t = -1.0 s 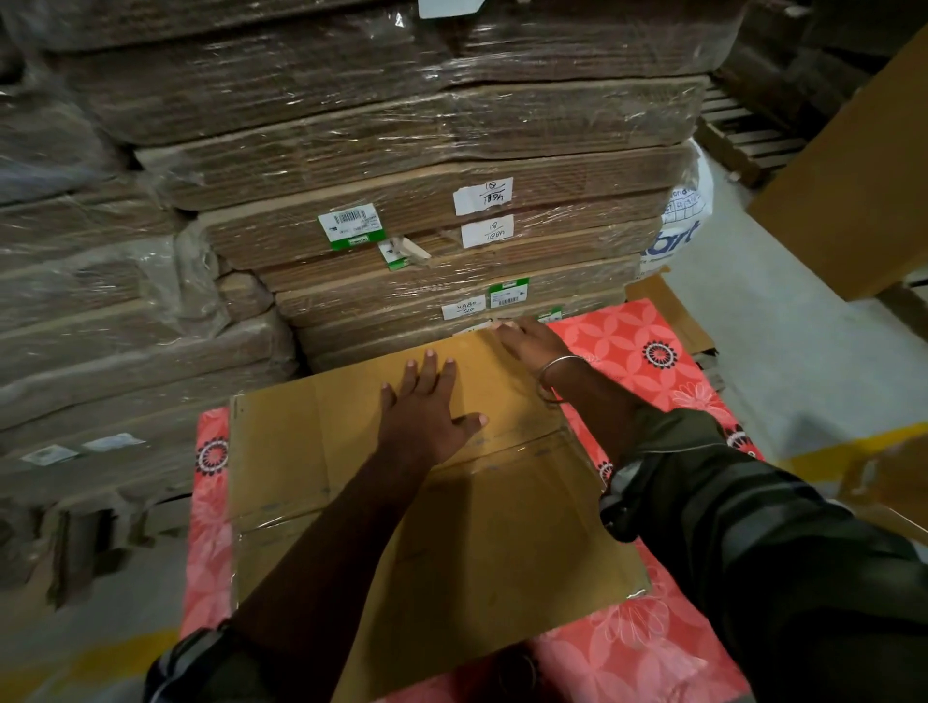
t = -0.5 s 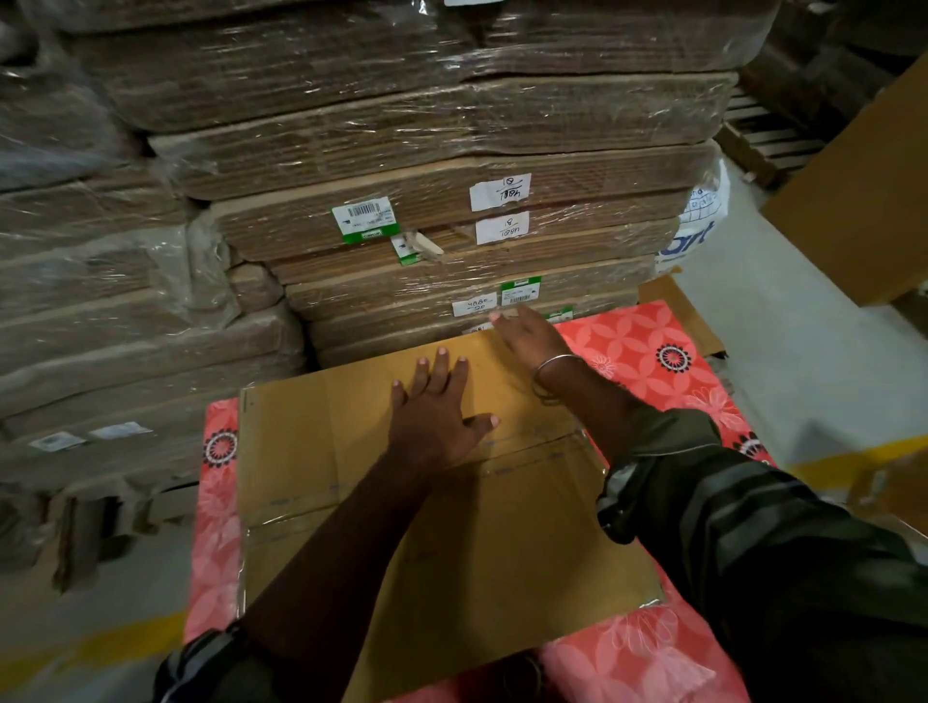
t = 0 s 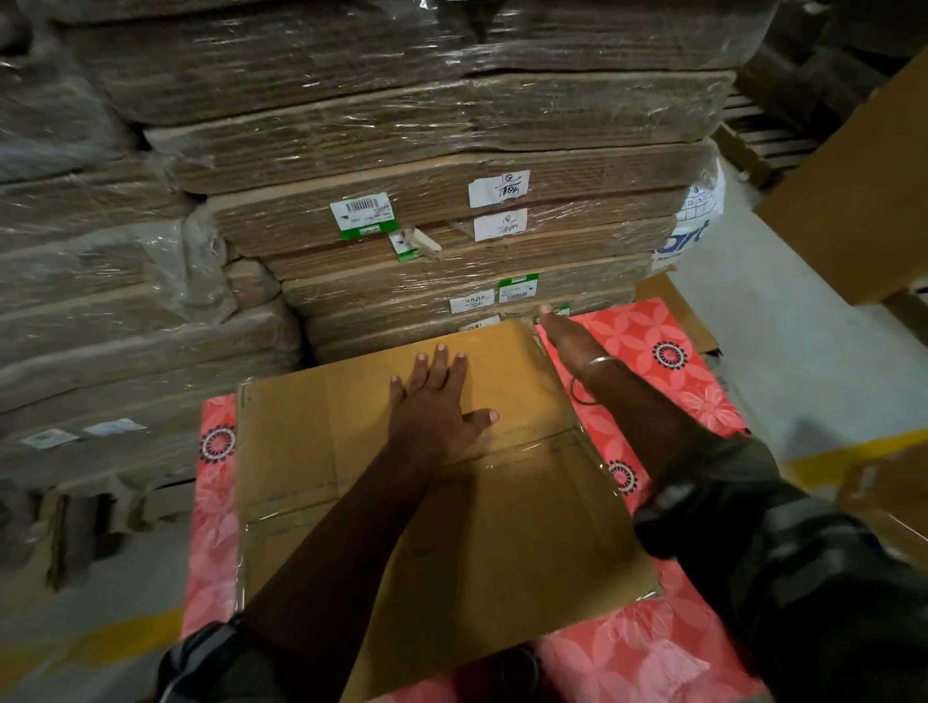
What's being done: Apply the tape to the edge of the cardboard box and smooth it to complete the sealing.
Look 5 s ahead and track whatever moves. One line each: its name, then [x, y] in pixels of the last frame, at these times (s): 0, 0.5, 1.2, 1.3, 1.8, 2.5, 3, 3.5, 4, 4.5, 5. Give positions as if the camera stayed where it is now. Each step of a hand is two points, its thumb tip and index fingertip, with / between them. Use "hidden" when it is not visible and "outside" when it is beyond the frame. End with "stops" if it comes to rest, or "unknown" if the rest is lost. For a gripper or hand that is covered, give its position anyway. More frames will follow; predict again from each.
taped brown cardboard box: [429, 481] [429, 481] [429, 481] [429, 481] [429, 481] [429, 481] [429, 481] [415, 489] [422, 473] [503, 515] [501, 547]
left hand: [493, 410]/[459, 351] [493, 412]/[459, 353] [493, 416]/[460, 355] [493, 415]/[460, 354] [493, 420]/[459, 358] [495, 421]/[460, 356] [493, 420]/[461, 357] [337, 379]/[316, 383] [307, 462]/[269, 472] [359, 649]/[349, 618] outside/[363, 700]
right hand: [538, 306]/[529, 323] [589, 503]/[586, 478] [577, 517]/[605, 496] [601, 552]/[614, 550] [628, 621]/[666, 569] [617, 605]/[630, 562] [538, 452]/[568, 438] [489, 655]/[512, 698] [533, 529]/[545, 533] [663, 596]/[661, 559] [662, 627]/[665, 605]

